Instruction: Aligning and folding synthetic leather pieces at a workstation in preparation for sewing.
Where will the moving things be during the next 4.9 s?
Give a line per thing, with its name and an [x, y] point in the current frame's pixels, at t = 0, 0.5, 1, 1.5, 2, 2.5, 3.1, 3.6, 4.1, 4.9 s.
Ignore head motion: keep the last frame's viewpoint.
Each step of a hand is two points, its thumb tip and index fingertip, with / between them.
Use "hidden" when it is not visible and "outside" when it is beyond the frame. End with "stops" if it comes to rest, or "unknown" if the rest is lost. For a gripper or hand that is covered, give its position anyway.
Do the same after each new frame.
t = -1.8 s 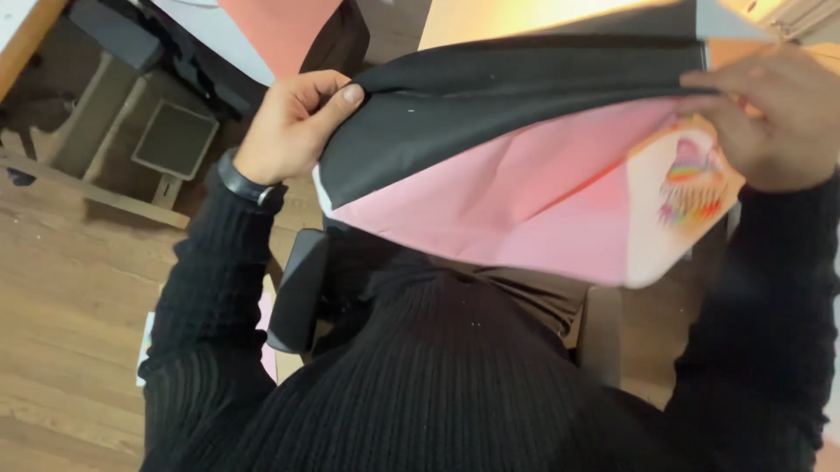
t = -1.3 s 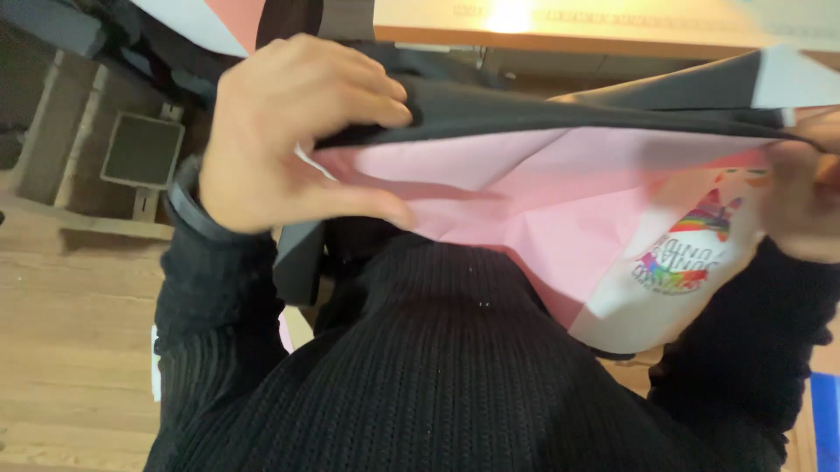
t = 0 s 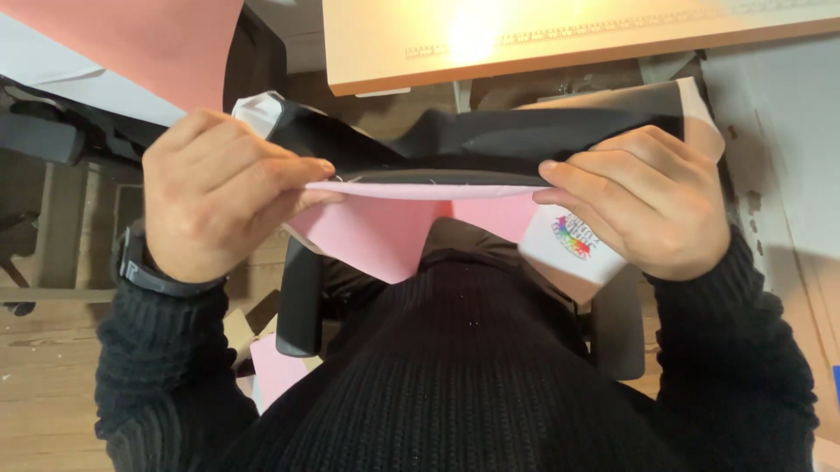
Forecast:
pink, black and white synthetic leather piece with logos: [459, 184] [508, 191] [498, 186] [496, 188] [456, 205] [452, 184] [440, 166] [422, 162] [384, 172] [356, 197]
left hand: [332, 178]/[314, 166] [472, 195]/[475, 164] [465, 186]/[468, 173] [461, 198]/[440, 175] [446, 203]/[438, 183] [425, 161]/[412, 149] [423, 166]/[398, 162] [394, 199]/[378, 199] [360, 231]/[330, 212] [345, 223]/[320, 207]
right hand: [545, 195]/[554, 164] [557, 190]/[543, 163] [520, 198]/[534, 165] [571, 181]/[545, 159] [477, 193]/[476, 181] [515, 113]/[516, 100] [460, 105]/[453, 86] [434, 121]/[430, 100] [411, 139]/[412, 121] [396, 136]/[398, 129]

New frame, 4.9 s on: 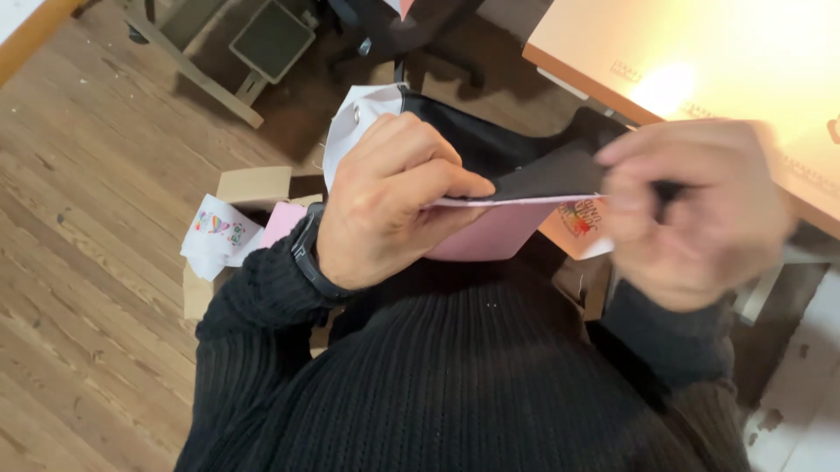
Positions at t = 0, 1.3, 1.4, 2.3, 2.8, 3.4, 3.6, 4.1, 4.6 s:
pink, black and white synthetic leather piece with logos: [514, 197] [507, 189] [510, 187] [498, 176] [498, 175] [460, 128] [465, 123] [510, 169] [519, 175]
left hand: [482, 207]/[481, 184] [484, 203]/[478, 179] [485, 203]/[476, 177] [499, 203]/[499, 180] [465, 194]/[456, 172] [376, 110]/[358, 79] [361, 104]/[348, 70] [374, 52]/[355, 32] outside
right hand: [596, 172]/[606, 168] [551, 178]/[568, 178] [591, 185]/[601, 177] [520, 187]/[529, 155] [584, 193]/[654, 148] [551, 182]/[609, 159] [593, 154]/[613, 153] [702, 191]/[717, 188] [714, 207]/[732, 212]

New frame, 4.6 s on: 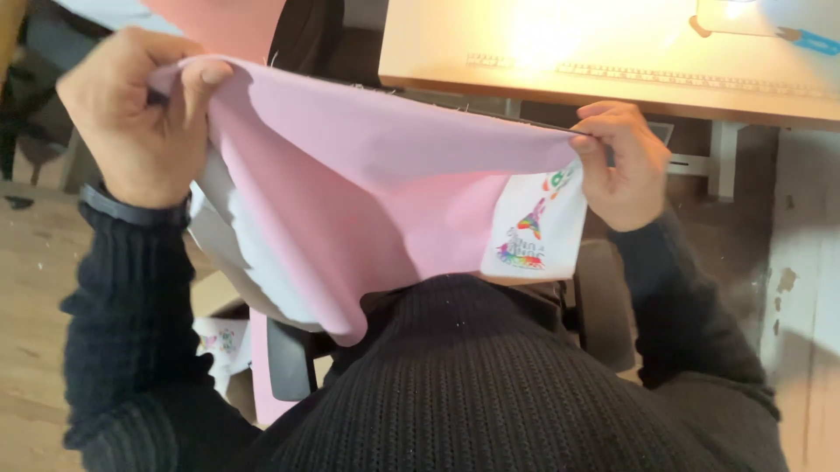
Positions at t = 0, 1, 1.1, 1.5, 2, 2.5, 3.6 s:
pink, black and white synthetic leather piece with logos: [387, 190] [392, 130] [403, 135] [448, 139] [535, 184] [556, 173] [555, 47]
left hand: [216, 62]/[194, 69] [293, 76]/[266, 69] [294, 65]/[264, 62] [306, 46]/[288, 47] [369, 18]/outside [601, 94]/[618, 64] outside
right hand: [570, 134]/[585, 131] [535, 238]/[572, 156] [517, 271]/[576, 169] [632, 202]/[670, 167] [797, 130]/[772, 123] [705, 31]/[696, 34] [711, 79]/[712, 34]

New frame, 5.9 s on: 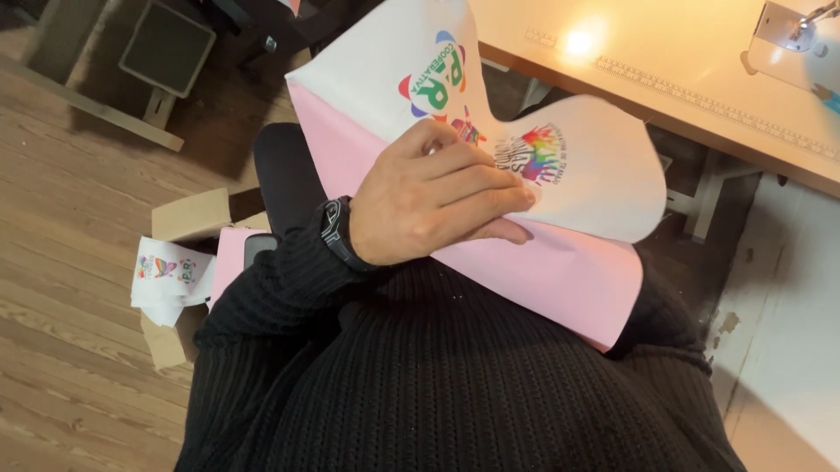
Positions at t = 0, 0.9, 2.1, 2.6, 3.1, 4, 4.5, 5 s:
pink, black and white synthetic leather piece with logos: [505, 184] [474, 180] [548, 246] [507, 254] [528, 241] [523, 165] [518, 123] [494, 83]
left hand: [516, 234]/[529, 190] [440, 205]/[421, 91] [450, 205]/[436, 163] [486, 167]/[538, 152] [535, 135]/[599, 160] [530, 110]/[561, 89] [427, 33]/outside outside
right hand: [754, 81]/[736, 76] [561, 231]/[577, 215] [643, 286]/[673, 285] [565, 263]/[574, 266] [608, 253]/[605, 263] [620, 113]/[627, 112] [654, 90]/[661, 88] [625, 111]/[632, 104]

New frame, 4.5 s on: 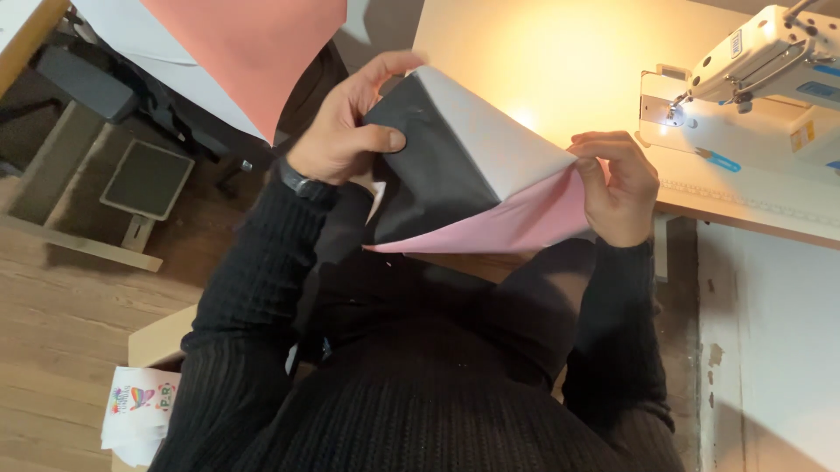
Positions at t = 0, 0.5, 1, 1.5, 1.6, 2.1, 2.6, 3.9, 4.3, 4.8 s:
pink, black and white synthetic leather piece with logos: [479, 184] [456, 158] [515, 219] [501, 228] [502, 231] [500, 237] [457, 190] [502, 139] [503, 146] [493, 156]
left hand: [404, 129]/[416, 73] [438, 47]/[418, 13] [466, 194]/[469, 172] [431, 201]/[430, 184] [431, 204]/[427, 189] [437, 203]/[424, 188] [408, 214]/[395, 174] [448, 164]/[461, 118] [437, 165]/[441, 114] [427, 136]/[423, 128]
right hand: [575, 151]/[580, 149] [558, 168]/[562, 162] [535, 203]/[543, 185] [571, 251]/[577, 229] [576, 250]/[579, 237] [584, 286]/[594, 260] [547, 231]/[526, 222] [520, 175]/[541, 140] [516, 173]/[547, 142] [517, 145]/[555, 123]

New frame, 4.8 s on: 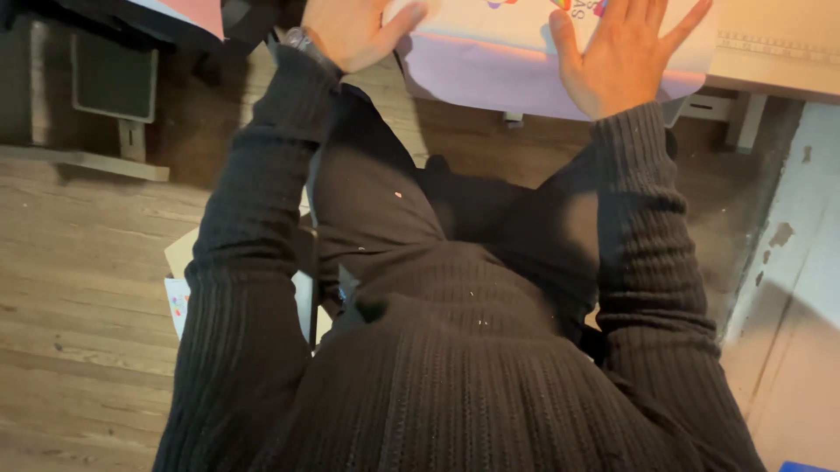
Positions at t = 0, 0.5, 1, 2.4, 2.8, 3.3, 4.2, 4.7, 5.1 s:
pink, black and white synthetic leather piece with logos: [518, 39] [528, 53] [528, 39] [541, 258] [532, 274] [560, 297] [535, 296] [467, 283] [467, 284]
left hand: [419, 20]/[413, 4] [475, 65]/[493, 11] [455, 55]/[479, 24] [505, 244]/[506, 231] [516, 269]/[504, 265] [487, 295]/[466, 273] [441, 298]/[435, 289] [368, 276]/[348, 287] [330, 274]/[297, 290]
right hand: [554, 19]/outside [561, 13]/outside [566, 39]/outside [570, 240]/[556, 232] [552, 272]/[551, 267] [601, 280]/[619, 288] [640, 303]/[656, 302] [593, 298]/[609, 287] [578, 315]/[600, 304]

